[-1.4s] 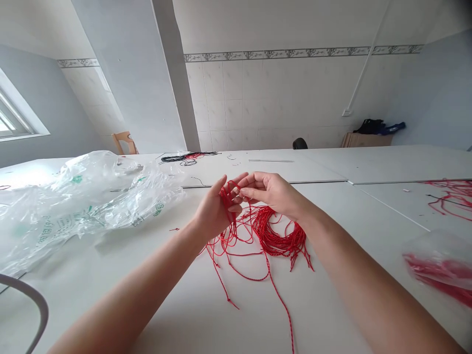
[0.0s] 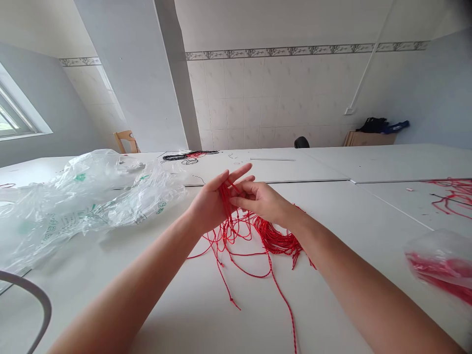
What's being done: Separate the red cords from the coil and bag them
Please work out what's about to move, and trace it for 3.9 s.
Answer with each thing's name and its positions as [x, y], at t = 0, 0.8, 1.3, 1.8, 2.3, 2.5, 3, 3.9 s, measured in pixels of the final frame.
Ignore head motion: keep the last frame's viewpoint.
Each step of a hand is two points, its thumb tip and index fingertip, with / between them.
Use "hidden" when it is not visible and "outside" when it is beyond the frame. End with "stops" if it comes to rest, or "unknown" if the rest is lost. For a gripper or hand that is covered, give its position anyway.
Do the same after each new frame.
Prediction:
bunch of red cords: [228, 220] [229, 217] [230, 218] [188, 191] [162, 209] [164, 208] [153, 209] [229, 229]
single red cord: [271, 271] [271, 271] [271, 271] [271, 271] [271, 271] [269, 270] [251, 238] [260, 246]
left hand: [230, 169]/[248, 167] [230, 169]/[249, 166] [230, 168]/[248, 166] [159, 134]/[179, 123] [114, 127]/[123, 114] [122, 129]/[128, 115] [107, 124]/[102, 100] [233, 175]/[251, 182]
right hand: [229, 198]/[230, 201] [231, 192]/[231, 196] [227, 197]/[229, 196] [239, 190]/[242, 192] [255, 232]/[261, 231] [231, 244]/[238, 244] [259, 178]/[263, 183] [249, 197]/[253, 201]

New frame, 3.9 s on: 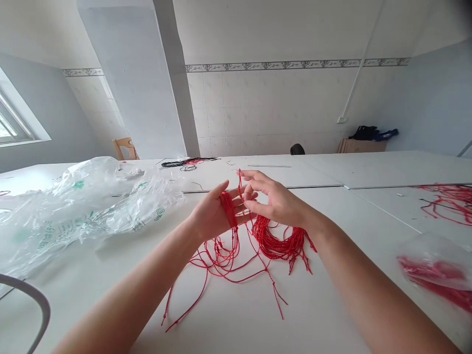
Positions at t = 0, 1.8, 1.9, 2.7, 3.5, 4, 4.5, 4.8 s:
bunch of red cords: [227, 234] [193, 219] stops
left hand: [231, 182]/[248, 189] [179, 159]/[187, 145] [180, 159]/[186, 145] [182, 158]/[184, 151] stops

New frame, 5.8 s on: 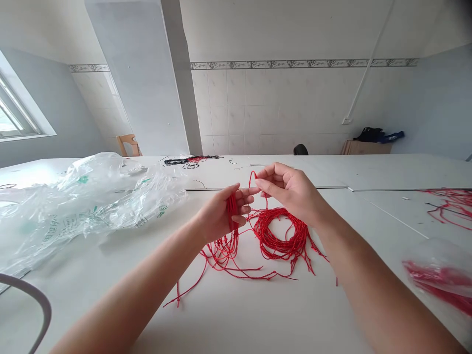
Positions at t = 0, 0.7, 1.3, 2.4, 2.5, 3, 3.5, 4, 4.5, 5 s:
bunch of red cords: [227, 234] [228, 227] [228, 221] [176, 210] [182, 213] [220, 221] [222, 222] [223, 224] [223, 226] [226, 228]
single red cord: [258, 202] [246, 224] hidden hidden hidden hidden hidden hidden hidden hidden
left hand: [241, 185]/[252, 189] [233, 174]/[252, 168] [225, 169]/[248, 164] [151, 144]/[154, 126] [163, 142]/[165, 119] [225, 172]/[247, 175] [230, 176]/[253, 182] [228, 173]/[255, 183] [229, 176]/[252, 184] [231, 180]/[255, 184]
right hand: [255, 182]/[257, 183] [241, 198]/[237, 195] [248, 205]/[249, 211] [286, 236]/[282, 236] [281, 233]/[279, 234] [233, 195]/[230, 197] [233, 194]/[229, 200] [229, 200]/[229, 205] [235, 193]/[238, 200] [229, 201]/[228, 201]

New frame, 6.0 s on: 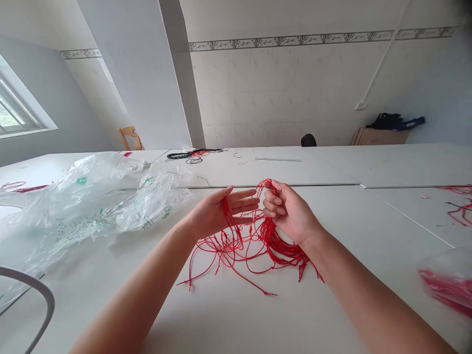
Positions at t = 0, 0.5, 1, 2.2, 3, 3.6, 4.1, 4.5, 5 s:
bunch of red cords: [236, 232] [240, 236] [246, 234] [249, 236] [250, 235] [247, 241] [271, 212] [268, 174] [228, 211]
left hand: [234, 185]/[258, 191] [239, 190]/[261, 195] [238, 188]/[261, 198] [237, 185]/[264, 202] [237, 184]/[261, 202] [240, 187]/[261, 213] [226, 179]/[258, 196] [210, 172]/[250, 192] [214, 165]/[242, 185]
right hand: [268, 179]/[267, 188] [237, 215]/[237, 219] [257, 196]/[260, 207] [260, 187]/[260, 202] [249, 199]/[248, 208] [231, 226]/[241, 225] [279, 175]/[286, 188] [241, 144]/[257, 150] [210, 181]/[221, 187]

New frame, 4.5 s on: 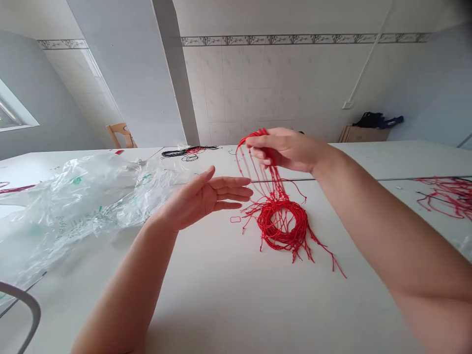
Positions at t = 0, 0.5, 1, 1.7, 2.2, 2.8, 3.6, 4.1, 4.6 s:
bunch of red cords: [265, 167] [231, 201] [231, 210] [208, 213] stops
single red cord: hidden hidden hidden hidden hidden hidden hidden [315, 189] [333, 181]
left hand: [215, 166]/[250, 183] [218, 160]/[242, 178] [223, 164]/[240, 165] [188, 157]/[196, 151] [190, 158]/[193, 155] stops
right hand: [242, 141]/[256, 147] [214, 174]/[224, 179] [221, 192]/[228, 198] [296, 207]/[295, 210] [284, 247]/[279, 234] [277, 226]/[275, 225] [281, 218]/[283, 222] [327, 168]/[329, 173] [340, 170]/[343, 172]

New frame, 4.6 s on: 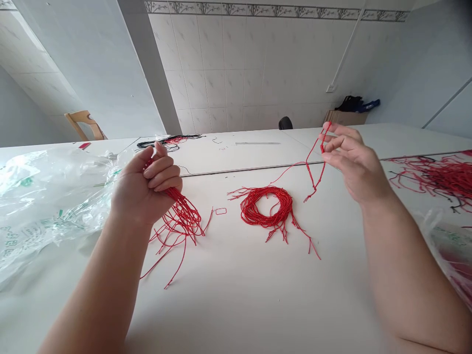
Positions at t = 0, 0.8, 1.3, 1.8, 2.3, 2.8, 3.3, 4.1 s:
bunch of red cords: [181, 211] [188, 213] [198, 213] [205, 214] [211, 213] stops
single red cord: [316, 167] [265, 193] [235, 179] [234, 183] [225, 202] [222, 198] hidden hidden
left hand: [156, 151]/[156, 148] [174, 157]/[194, 163] [195, 169]/[215, 170] [205, 170]/[226, 171] [214, 173]/[225, 188] [207, 168]/[230, 162] [209, 168]/[231, 163] [212, 170]/[231, 162]
right hand: [322, 155]/[325, 157] [265, 196]/[274, 200] [231, 176]/[239, 178] [234, 173]/[236, 173] [223, 183]/[220, 181] [219, 195]/[214, 194] [213, 199]/[215, 205] [212, 192]/[206, 197]

